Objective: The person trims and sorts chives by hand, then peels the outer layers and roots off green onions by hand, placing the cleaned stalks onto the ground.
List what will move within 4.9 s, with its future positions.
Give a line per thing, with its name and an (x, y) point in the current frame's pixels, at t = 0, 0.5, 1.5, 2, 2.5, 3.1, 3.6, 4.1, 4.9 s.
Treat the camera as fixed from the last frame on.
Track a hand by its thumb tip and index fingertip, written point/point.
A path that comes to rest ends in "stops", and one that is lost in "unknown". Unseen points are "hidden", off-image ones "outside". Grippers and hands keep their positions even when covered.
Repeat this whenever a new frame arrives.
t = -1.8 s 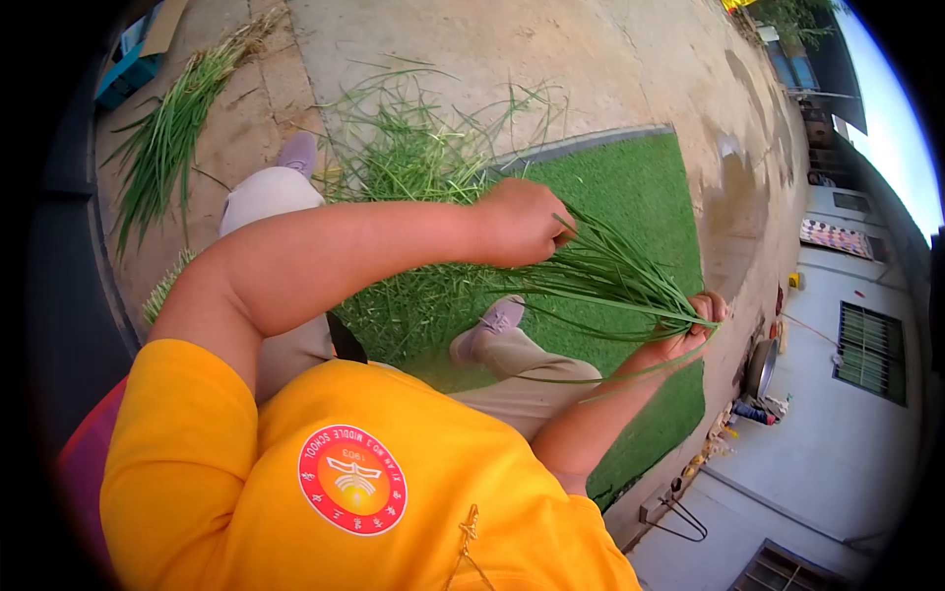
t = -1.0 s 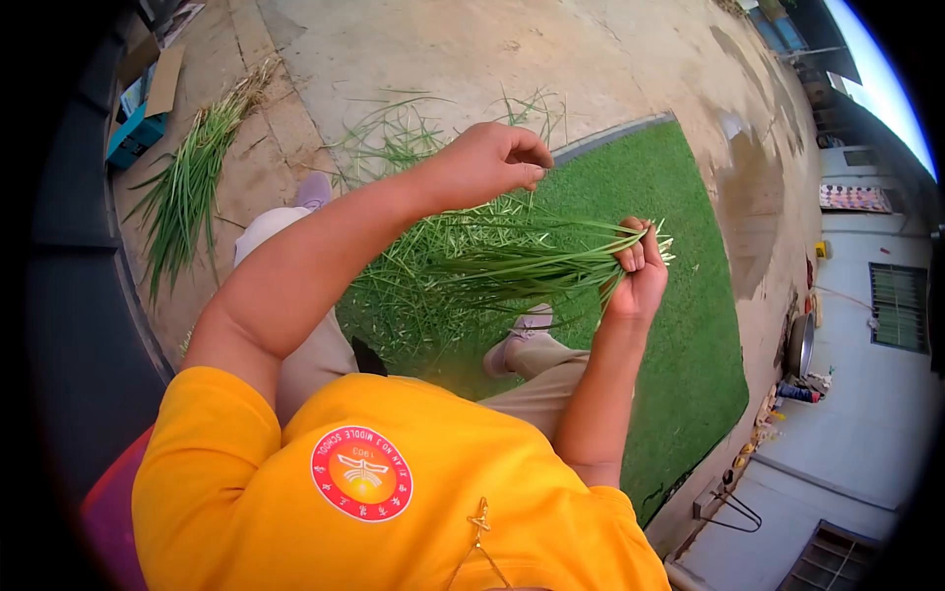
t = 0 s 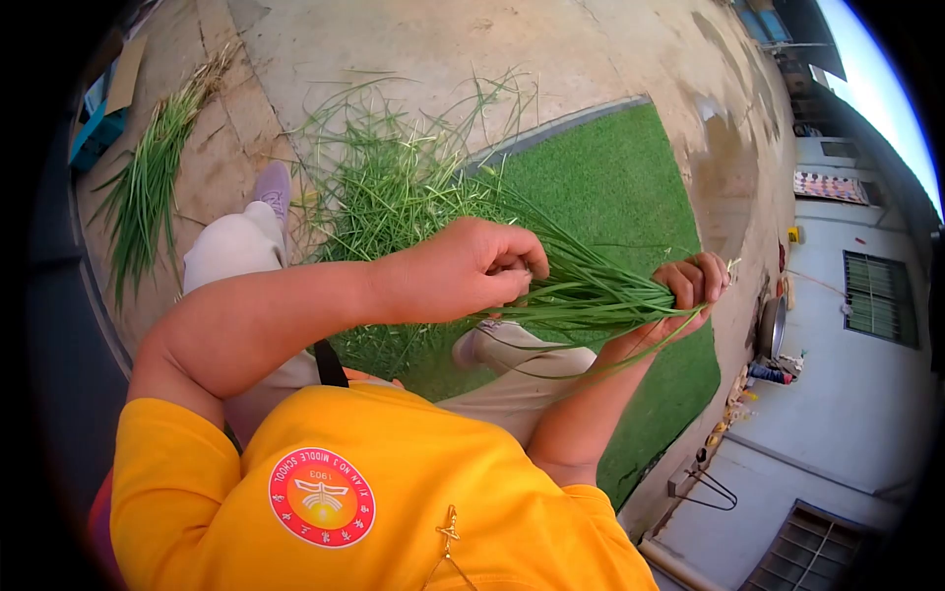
bunch of trimmed chives: (598, 295) (594, 296) (592, 292) (587, 292) (577, 277) (548, 260) (480, 214) (66, 176) (202, 395)
left hand: (523, 282)/(537, 280) (524, 275)/(537, 268) (535, 260)/(542, 247) (541, 261)/(542, 257) (492, 228)/(479, 222) (549, 323)/(542, 285) (516, 196)/(519, 215) unknown
right hand: (727, 283)/(720, 295) (722, 279)/(717, 293) (707, 265)/(704, 276) (702, 260)/(700, 272) (707, 264)/(703, 274) (572, 211)/(555, 213) (589, 209)/(575, 193) (598, 228)/(590, 211) (530, 253)/(525, 241)

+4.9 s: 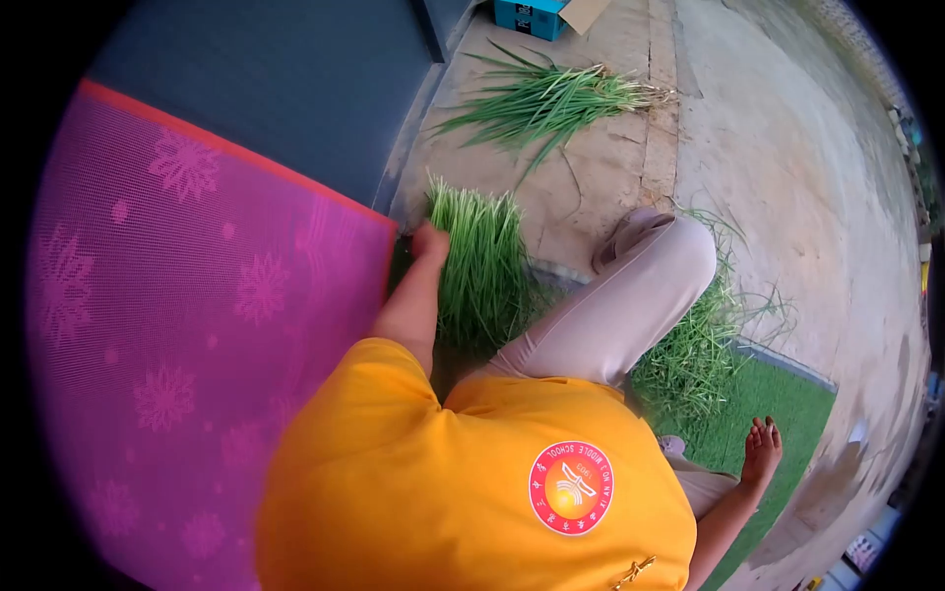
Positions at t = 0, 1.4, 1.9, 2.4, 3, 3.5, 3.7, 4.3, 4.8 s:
right hand: (770, 424)/(768, 416) (805, 577)/(850, 533) unknown

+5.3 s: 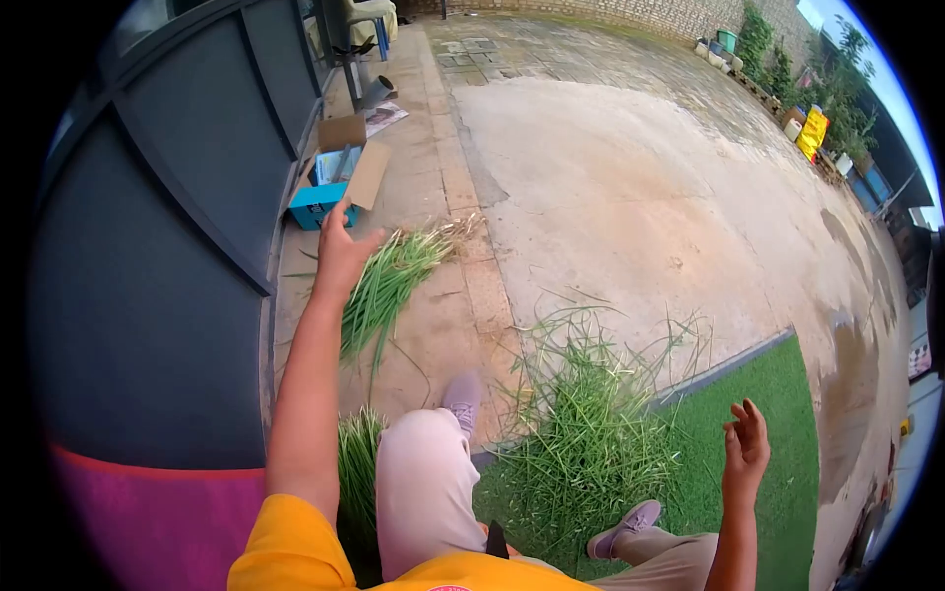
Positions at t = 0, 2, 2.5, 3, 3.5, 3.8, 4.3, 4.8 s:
large bundle of green onions: (391, 273) hidden (500, 329) (504, 332) (646, 374) (636, 411) stops
small clump of green onions: hidden hidden hidden hidden hidden hidden (644, 450) (737, 436)

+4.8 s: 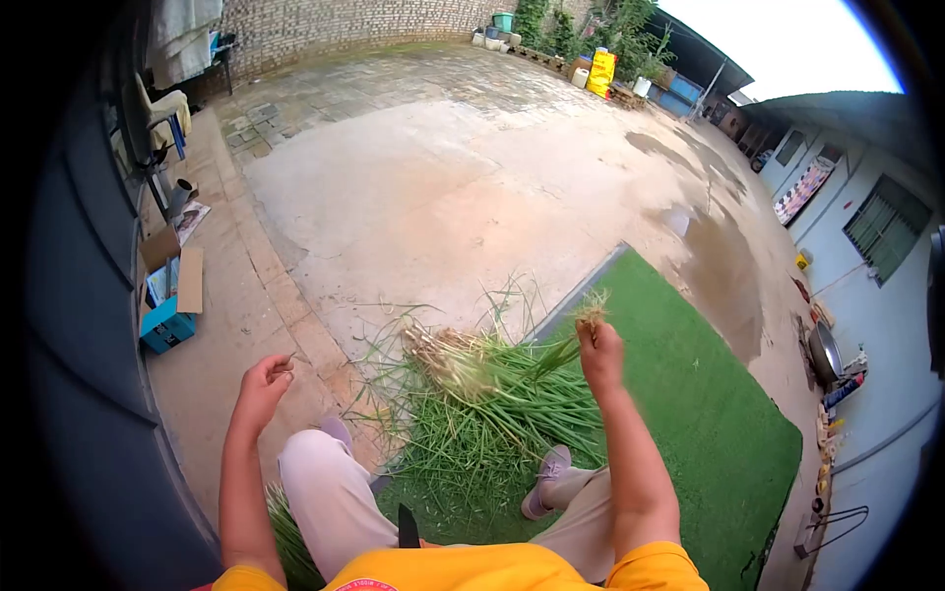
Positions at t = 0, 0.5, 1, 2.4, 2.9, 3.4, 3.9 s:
small clump of green onions: (554, 355) (524, 440) (479, 377) (431, 365) (455, 379) (471, 395) (460, 399)
left hand: (289, 377)/(289, 359) (477, 427)/(479, 396) (492, 388)/(496, 376) (430, 337)/(448, 340) (467, 356)/(476, 356) (486, 397)/(488, 402) (474, 408)/(475, 413)
right hand: (579, 329)/(584, 335) (590, 382)/(578, 383) (526, 355)/(518, 345) (459, 386)/(462, 369) (487, 367)/(489, 368) (544, 337)/(539, 341) (570, 327)/(563, 326)

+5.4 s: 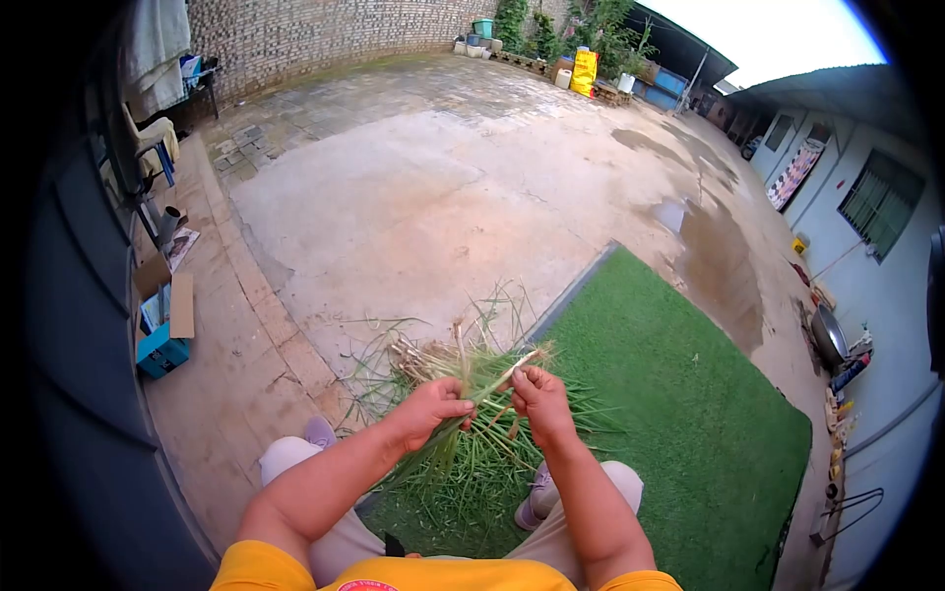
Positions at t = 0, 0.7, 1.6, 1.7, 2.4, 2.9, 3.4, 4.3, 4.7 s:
small clump of green onions: (458, 403) (458, 400) (449, 425) (460, 410) (497, 335) (436, 354) (379, 333) (336, 318) (367, 333)
left hand: (472, 403)/(474, 399) (469, 419)/(466, 408) (453, 405)/(456, 397) (417, 365)/(422, 358) (435, 371)/(439, 363) (449, 373)/(450, 371) (388, 333)/(391, 338) (347, 312)/(343, 322) (390, 331)/(382, 342)
right hand: (514, 371)/(507, 379) (480, 403)/(483, 396) (495, 412)/(495, 400) (523, 395)/(525, 385) (501, 385)/(483, 392) (453, 395)/(448, 400) (482, 373)/(483, 383) (479, 416)/(468, 401) (503, 368)/(500, 353)

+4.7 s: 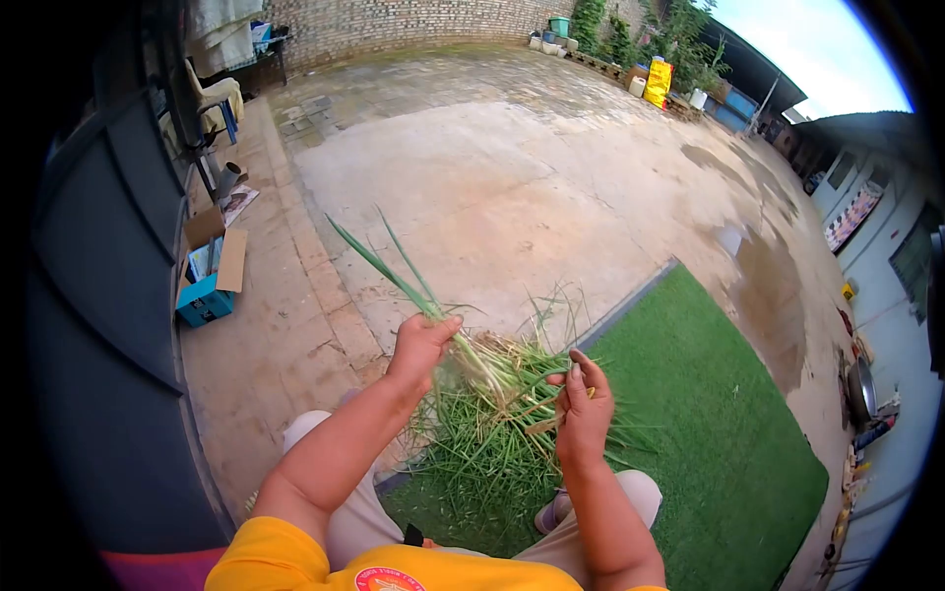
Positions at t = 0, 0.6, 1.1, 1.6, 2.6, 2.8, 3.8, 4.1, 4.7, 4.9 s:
small clump of green onions: (436, 315) (456, 327) (457, 321) (399, 288) (458, 335) (479, 346) (347, 378) (317, 385) stops
left hand: (459, 317)/(449, 326) (478, 333)/(476, 342) (483, 342)/(481, 340) (415, 290)/(414, 297) (479, 346)/(479, 358) (489, 355)/(489, 366) (393, 319)/(396, 314) (326, 325)/(323, 325) (346, 379)/(335, 356) (347, 378)/(340, 357)
right hand: (569, 371)/(567, 355) (514, 392)/(524, 396) (510, 391)/(497, 403) (528, 396)/(525, 414) (507, 406)/(514, 371) (544, 383)/(539, 380) (536, 390)/(532, 382) (536, 395)/(534, 392) (522, 405)/(524, 398) (532, 406)/(538, 403)

